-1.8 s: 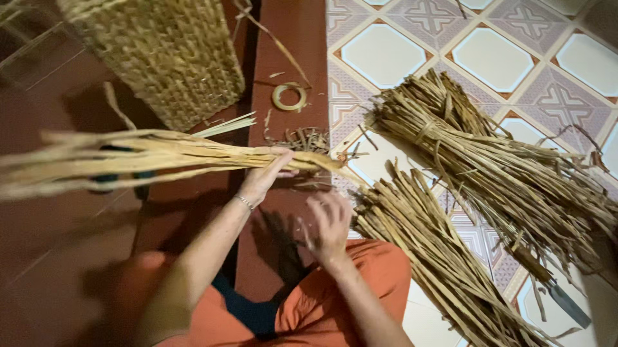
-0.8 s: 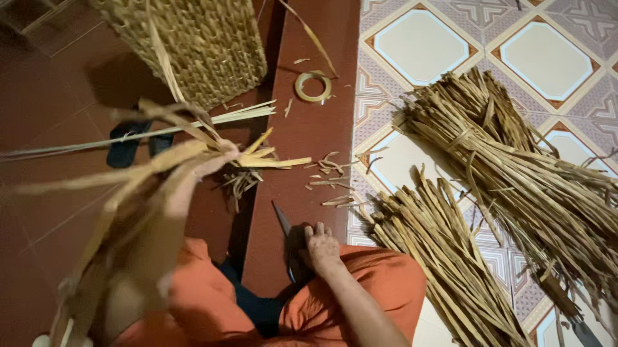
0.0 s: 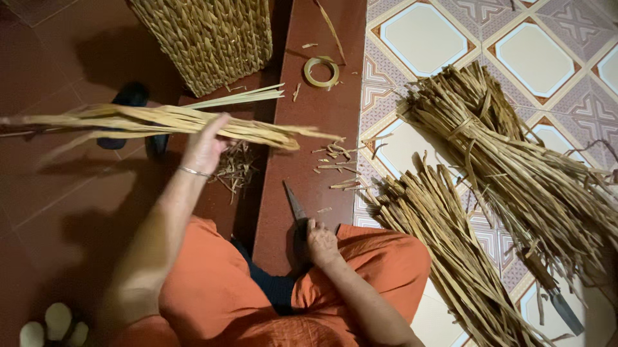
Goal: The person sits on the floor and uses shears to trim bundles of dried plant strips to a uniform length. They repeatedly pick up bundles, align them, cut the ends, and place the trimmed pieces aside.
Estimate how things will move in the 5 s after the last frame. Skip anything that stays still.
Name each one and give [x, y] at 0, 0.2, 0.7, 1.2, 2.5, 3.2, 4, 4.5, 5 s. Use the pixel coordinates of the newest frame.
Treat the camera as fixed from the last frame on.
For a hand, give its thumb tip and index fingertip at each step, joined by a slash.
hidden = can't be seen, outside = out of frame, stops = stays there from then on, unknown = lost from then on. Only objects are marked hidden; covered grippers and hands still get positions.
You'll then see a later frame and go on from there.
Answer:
handful of dried plant strips: [179, 121] [200, 113] [235, 129] [165, 132] [190, 168] [262, 164] [288, 186] [315, 169] [300, 149]
black metal shears: [300, 222] [299, 224] [315, 242] [397, 206] [408, 204] [409, 204] [412, 203] [402, 194] [377, 155]
left hand: [226, 116]/[226, 117] [292, 123]/[294, 125] [329, 122]/[333, 120] [237, 140]/[241, 143] [253, 134]/[248, 134] [292, 143]/[297, 144] [331, 190]/[327, 159] [332, 166]/[329, 159] [313, 153]/[310, 150]
right hand: [306, 234]/[311, 217] [299, 243]/[311, 221] [302, 248]/[307, 239] [385, 208]/[383, 212] [398, 203]/[396, 200] [395, 204]/[395, 199] [396, 205]/[392, 202] [378, 197]/[383, 202] [361, 157]/[362, 153]

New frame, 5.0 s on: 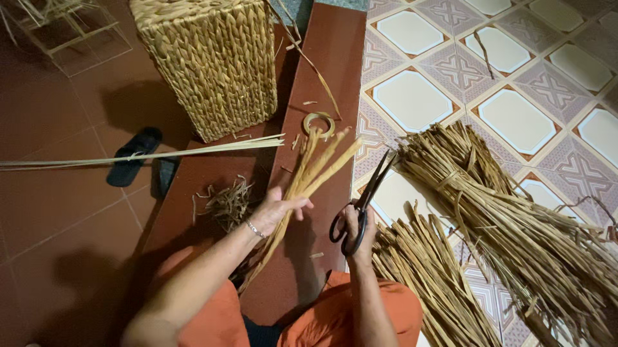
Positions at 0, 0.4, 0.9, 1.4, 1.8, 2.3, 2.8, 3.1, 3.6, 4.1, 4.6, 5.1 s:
handful of dried plant strips: [293, 198] [306, 227] [292, 207] [293, 210] [290, 210] [291, 212] [292, 217] [295, 218] [291, 213] [292, 215] [294, 215] [291, 210]
black metal shears: [360, 206] [380, 206] [352, 222] [351, 224] [351, 226] [349, 225] [352, 225] [353, 224] [355, 226] [344, 225] stops
left hand: [305, 201]/[302, 198] [323, 229]/[324, 226] [306, 207]/[306, 206] [307, 212]/[306, 215] [306, 212]/[305, 214] [305, 207]/[299, 212] [310, 211]/[303, 222] [310, 214]/[310, 221] [308, 212]/[303, 212] [312, 215]/[300, 204] [311, 216]/[310, 215] [307, 209]/[308, 208]
right hand: [350, 207]/[351, 203] [356, 206]/[368, 209] [359, 225]/[341, 218] [351, 226]/[343, 218] [351, 228]/[344, 225] [351, 229]/[338, 219] [352, 232]/[345, 216] [352, 230]/[347, 219] [352, 232]/[347, 221] [337, 235]/[345, 218] [344, 230]/[332, 223] [347, 230]/[336, 216]

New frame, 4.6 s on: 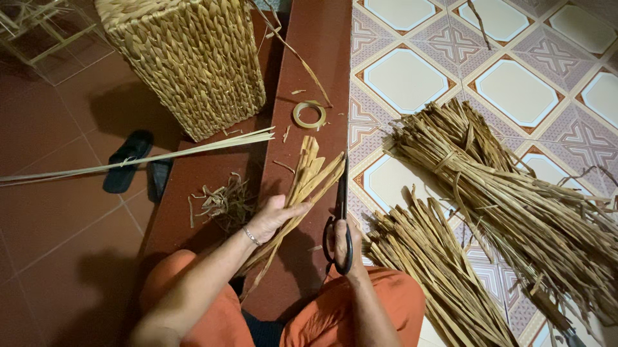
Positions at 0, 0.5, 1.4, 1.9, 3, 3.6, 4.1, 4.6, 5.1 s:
black metal shears: [341, 216] [341, 214] [341, 214] [351, 214] [336, 217] [331, 219] [326, 220] [338, 219] [328, 222]
left hand: [306, 207]/[307, 206] [302, 201]/[303, 199] [299, 201]/[299, 203] [304, 200]/[299, 202] [306, 213]/[303, 203] [303, 200]/[299, 196] [305, 200]/[302, 194] [304, 201]/[305, 202] [296, 188]/[300, 202]
right hand: [340, 219]/[329, 213] [343, 219]/[333, 205] [341, 220]/[336, 209] [350, 221]/[343, 210] [329, 223]/[334, 209] [331, 224]/[320, 218] [324, 225]/[324, 213] [336, 220]/[325, 222] [327, 229]/[320, 219]

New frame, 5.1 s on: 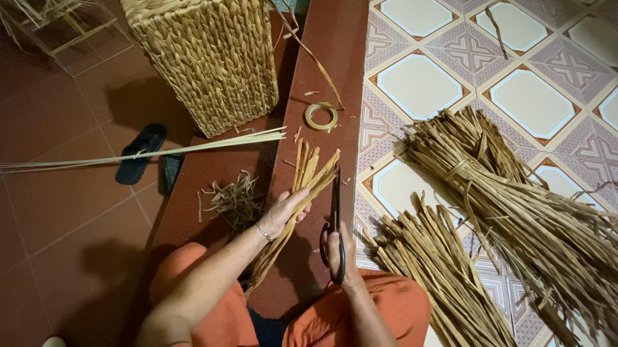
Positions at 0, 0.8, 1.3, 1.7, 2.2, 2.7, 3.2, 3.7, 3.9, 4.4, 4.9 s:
handful of dried plant strips: [293, 207] [292, 208] [294, 208] [293, 209] [293, 211] [293, 214] [297, 216] [304, 227] [305, 233] [303, 232] [298, 224]
black metal shears: [335, 225] [337, 223] [340, 224] [357, 222] [358, 220] [362, 220] [358, 218] [375, 218] [374, 219] [372, 220] [376, 215]
left hand: [305, 189]/[308, 203] [310, 194]/[309, 202] [311, 196]/[309, 207] [305, 187]/[311, 202] [314, 198]/[310, 209] [317, 205]/[311, 205] [322, 230]/[311, 191] [325, 229]/[322, 230] [326, 232]/[324, 235] [327, 234]/[327, 236] [320, 231]/[313, 227]
right hand: [334, 232]/[327, 221] [337, 229]/[329, 218] [338, 227]/[329, 225] [361, 222]/[347, 217] [358, 221]/[348, 213] [364, 222]/[352, 212] [348, 219]/[348, 224] [354, 226]/[364, 204] [351, 226]/[364, 203] [349, 227]/[363, 212] [362, 223]/[379, 199]

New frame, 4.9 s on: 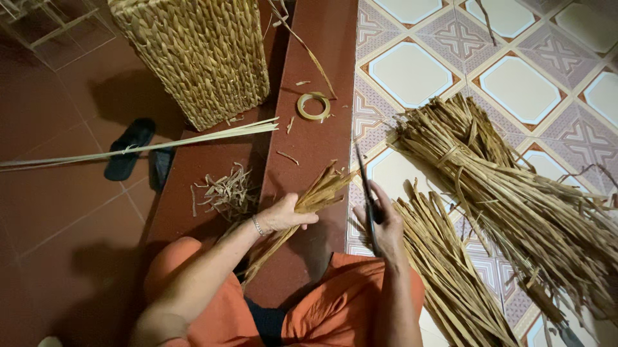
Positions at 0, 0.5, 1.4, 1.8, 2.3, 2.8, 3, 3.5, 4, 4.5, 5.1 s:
handful of dried plant strips: [293, 214] [292, 214] [163, 113] [229, 108] [173, 81] [141, 75] [134, 78] [126, 103] [132, 112] [128, 108] [132, 100]
black metal shears: [370, 202] [350, 204] [376, 213] [332, 227] [314, 223] [313, 226] [316, 225] [331, 228] [335, 218] [335, 224] [318, 227]
left hand: [315, 220]/[308, 217] [314, 214]/[306, 207] [188, 65]/[184, 61] [254, 89]/[243, 63] [129, 34]/[148, 49] [29, 6]/[71, 41] [12, 12]/[67, 53] outside/[34, 57] [6, 59]/[51, 65] [15, 60]/[58, 66] [52, 49]/[84, 42]
right hand: [356, 211]/[372, 186] [345, 222]/[354, 191] [369, 209]/[371, 208] [328, 223]/[334, 205] [311, 235]/[321, 208] [312, 232]/[319, 212] [310, 227]/[324, 220] [349, 220]/[315, 218] [352, 207]/[322, 209] [324, 212]/[329, 227] [313, 231]/[327, 219]

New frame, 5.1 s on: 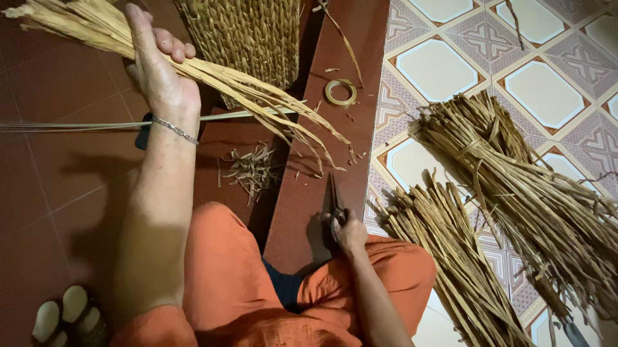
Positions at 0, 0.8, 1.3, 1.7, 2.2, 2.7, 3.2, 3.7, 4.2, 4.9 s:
handful of dried plant strips: [188, 67] [187, 62] [194, 63] [259, 98] [384, 179] [527, 240] [497, 230] stops
left hand: [131, 13]/[152, 11] outside/[140, 8] [120, 9]/[146, 17] [173, 52]/[195, 64] [296, 113]/[304, 130] [432, 169]/[428, 171] [396, 193]/[394, 193] [397, 194]/[394, 179] [392, 225]/[395, 219] [398, 249]/[406, 235]
right hand: [331, 214]/[345, 203] [324, 204]/[339, 200] [318, 215]/[332, 196] [292, 211]/[290, 180] [427, 200]/[437, 163] [536, 241]/[528, 242] [497, 221]/[490, 225] [449, 243]/[470, 239] [438, 248]/[448, 241] [424, 232]/[444, 228]

